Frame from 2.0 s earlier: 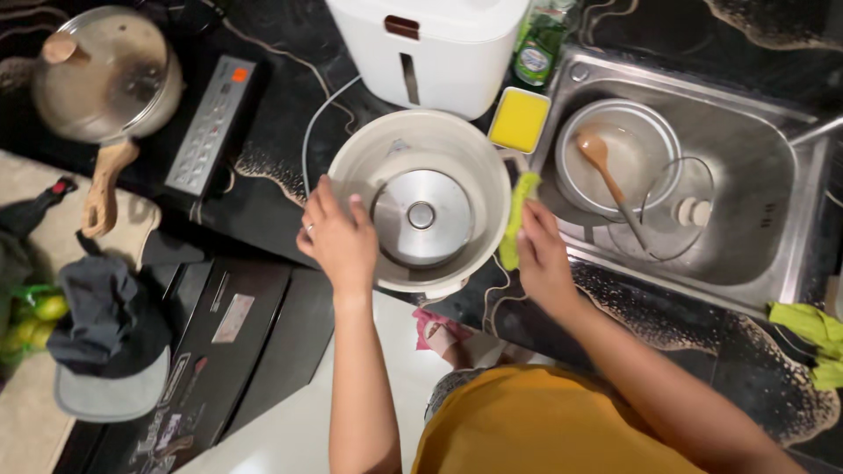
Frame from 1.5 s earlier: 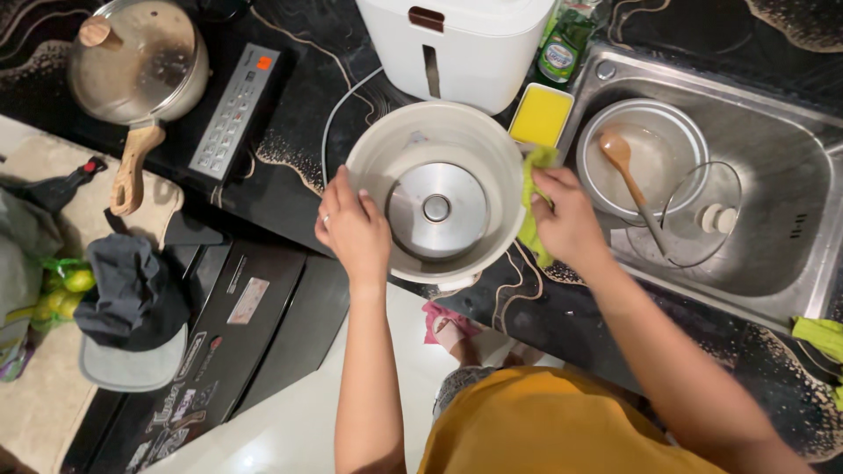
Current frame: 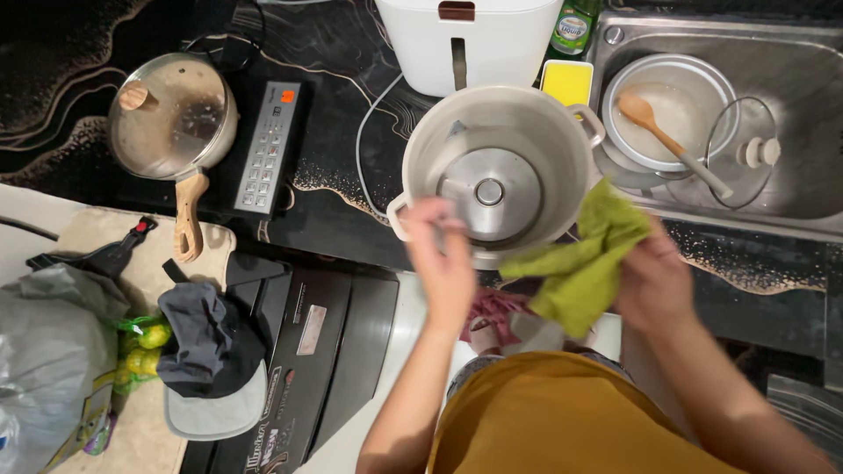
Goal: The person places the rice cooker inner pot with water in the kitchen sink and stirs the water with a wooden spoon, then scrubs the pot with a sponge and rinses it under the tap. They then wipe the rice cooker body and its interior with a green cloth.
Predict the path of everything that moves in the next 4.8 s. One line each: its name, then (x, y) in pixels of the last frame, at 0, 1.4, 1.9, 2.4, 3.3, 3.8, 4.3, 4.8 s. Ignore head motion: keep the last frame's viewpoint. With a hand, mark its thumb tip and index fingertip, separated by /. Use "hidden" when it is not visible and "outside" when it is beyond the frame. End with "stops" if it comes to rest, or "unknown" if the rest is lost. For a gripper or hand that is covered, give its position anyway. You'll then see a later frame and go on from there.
cream rice cooker body: (498, 176) (498, 176) (498, 176) (505, 166) (494, 166) (479, 161) stops
green cloth: (585, 258) (518, 254) (646, 247) (574, 231) (591, 173) (558, 261) (440, 321) (430, 250)
left hand: (453, 220)/(447, 202) (544, 251)/(497, 242) (545, 257)/(550, 225) (475, 230)/(431, 200) (464, 243)/(423, 207) (472, 283)/(464, 272) (411, 317)/(434, 292) (425, 249)/(410, 237)
right hand: (617, 244)/(613, 215) (606, 209)/(626, 164) (717, 242)/(693, 237) (550, 253)/(556, 232) (572, 196)/(557, 192) (614, 248)/(581, 238) (501, 266)/(492, 236) (491, 257)/(477, 242)

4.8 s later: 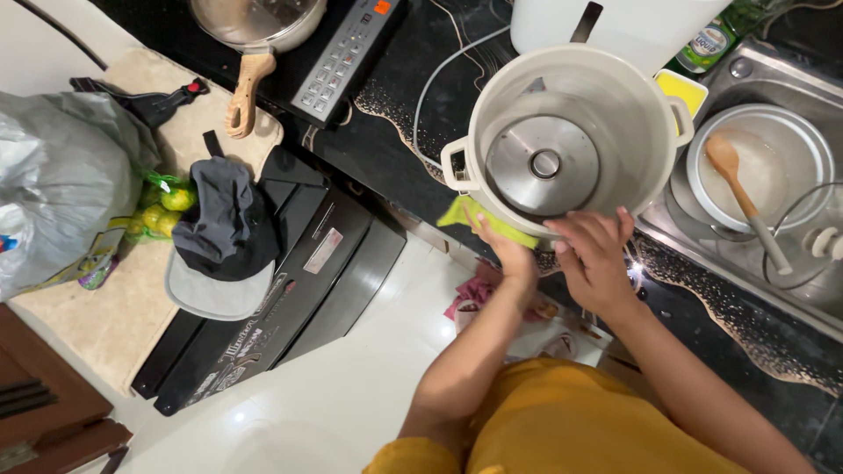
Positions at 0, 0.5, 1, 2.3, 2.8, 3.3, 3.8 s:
cream rice cooker body: (568, 145) (567, 145) (563, 142) (567, 139) (570, 134) (587, 136) (587, 136)
green cloth: (485, 221) (463, 178) (498, 229) (499, 214) (478, 207) (531, 248) (725, 250)
left hand: (482, 217)/(467, 202) (467, 163)/(466, 155) (496, 233)/(477, 221) (518, 224)/(488, 207) (488, 213)/(493, 199) (531, 251)/(513, 223) (719, 222)/(713, 183)
right hand: (559, 246)/(550, 226) (559, 235)/(547, 222) (556, 229)/(543, 216) (549, 233)/(545, 209) (551, 237)/(549, 210) (586, 251)/(581, 210) (776, 255)/(737, 227)

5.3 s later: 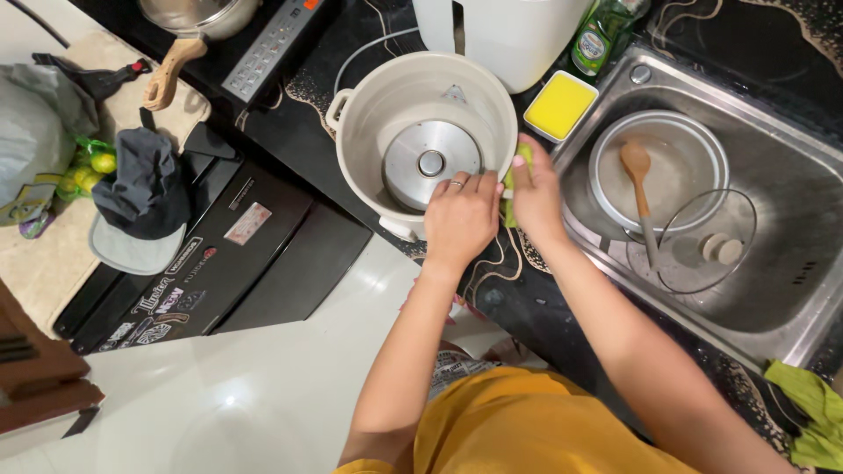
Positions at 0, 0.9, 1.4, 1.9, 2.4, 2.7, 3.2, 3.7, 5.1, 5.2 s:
cream rice cooker body: (425, 144) (416, 145) (388, 124) (381, 126) (365, 128) (365, 128) (365, 128) (367, 102) (400, 117) (390, 112)
green cloth: (514, 182) (478, 89) (460, 64) (413, 70) (326, 95) (321, 169) (335, 197) (325, 124) (341, 130) (338, 133)
left hand: (500, 187)/(491, 178) (359, 152)/(326, 136) (344, 172)/(299, 130) (348, 167)/(313, 126) (341, 159)/(314, 152) (292, 144)/(308, 125) (340, 207)/(346, 190) (329, 138)/(362, 139) (342, 133)/(371, 136) (342, 139)/(365, 138)
right hand: (520, 154)/(519, 136) (468, 71)/(477, 59) (455, 82)/(460, 64) (410, 80)/(410, 65) (330, 106)/(331, 95) (306, 175)/(302, 155) (542, 108)/(546, 105) (498, 122)/(502, 110) (495, 134)/(503, 118) (497, 131)/(504, 114)

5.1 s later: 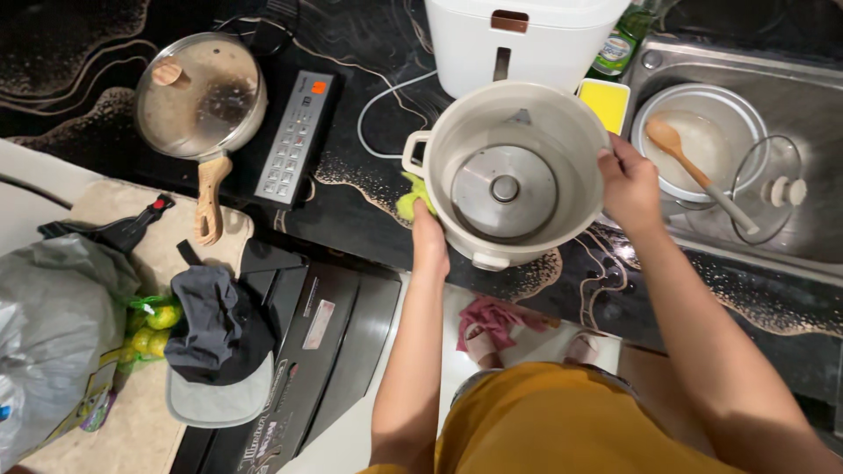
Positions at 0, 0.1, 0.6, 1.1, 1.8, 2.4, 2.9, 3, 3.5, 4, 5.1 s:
green cloth: (414, 198) (421, 202) (500, 216) (729, 183) (813, 162) (827, 165) (779, 187) (778, 165) (798, 168) (807, 177) (795, 168)
left hand: (420, 200)/(441, 192) (432, 208)/(445, 197) (551, 245)/(513, 225) (658, 171)/(711, 152) (811, 168)/(808, 151) (806, 172)/(830, 155) (753, 149)/(763, 157) (764, 153)/(776, 160) (778, 139)/(782, 148) (817, 142)/(815, 152) (773, 142)/(784, 151)
right hand: (604, 153)/(601, 135) (606, 149)/(601, 131) (609, 144)/(604, 126) outside/(789, 136) outside outside (815, 139)/(805, 146) (782, 157)/(792, 168) outside outside/(815, 154) (834, 146)/(828, 147)

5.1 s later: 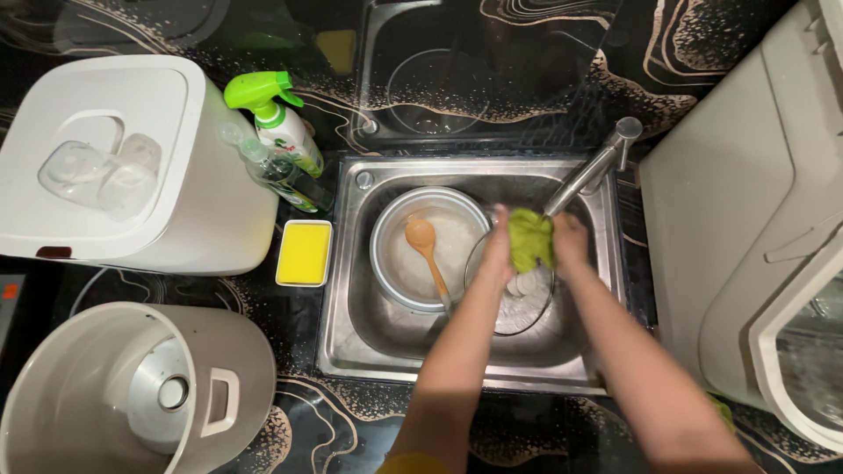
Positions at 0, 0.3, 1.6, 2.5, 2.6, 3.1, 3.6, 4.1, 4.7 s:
green cloth: (529, 238) (511, 240) (516, 237) hidden hidden hidden hidden hidden (423, 316)
left hand: (507, 217)/(520, 221) (499, 218)/(516, 224) (510, 202)/(521, 205) (507, 201)/(501, 220) (496, 203)/(494, 220) (469, 194)/(478, 220) (461, 235)/(469, 244) (445, 267)/(447, 280) (419, 332)/(413, 297)
right hand: (545, 215)/(543, 216) (503, 224)/(506, 232) (523, 223)/(525, 216) (595, 169)/(615, 142) (610, 150)/(610, 133) (561, 210)/(561, 190) (503, 267)/(494, 261) (511, 294)/(508, 291) (440, 285)/(439, 281)

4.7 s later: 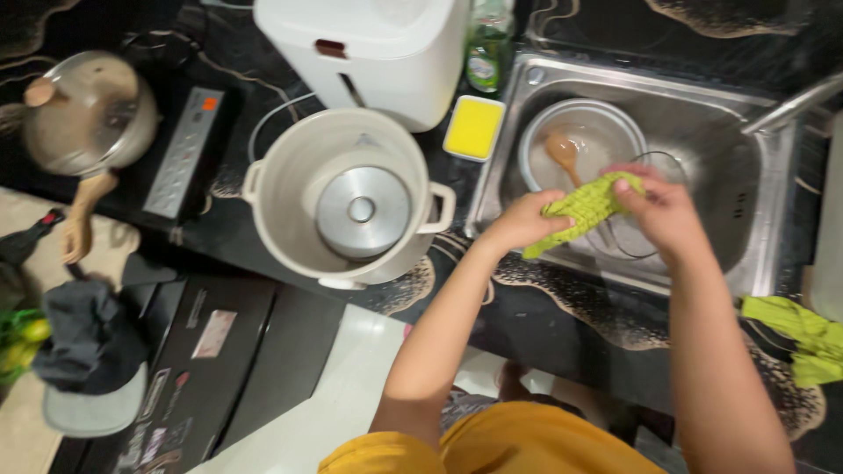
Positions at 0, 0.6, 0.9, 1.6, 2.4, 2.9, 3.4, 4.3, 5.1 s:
cream rice cooker body: (345, 198) (345, 198) (345, 198) (359, 195) (356, 197) (352, 191) (330, 204) (291, 219) (280, 221)
green cloth: (582, 211) (518, 238) (504, 251) (464, 227) (459, 214) (454, 212) (429, 228) (349, 257) (301, 239)
left hand: (576, 222)/(573, 194) (583, 278)/(562, 257) (395, 262)/(400, 249) (404, 257)/(401, 247) (404, 257)/(397, 249) (395, 256)/(390, 248) (383, 260)/(364, 216) (310, 253)/(273, 235) (248, 252)/(233, 250)
right hand: (617, 183)/(610, 183) (566, 234)/(531, 226) (542, 250)/(517, 221) (472, 210)/(453, 200) (458, 209)/(472, 190) (457, 200)/(461, 186) (437, 210)/(436, 202) (355, 255)/(346, 220) (309, 253)/(301, 208)

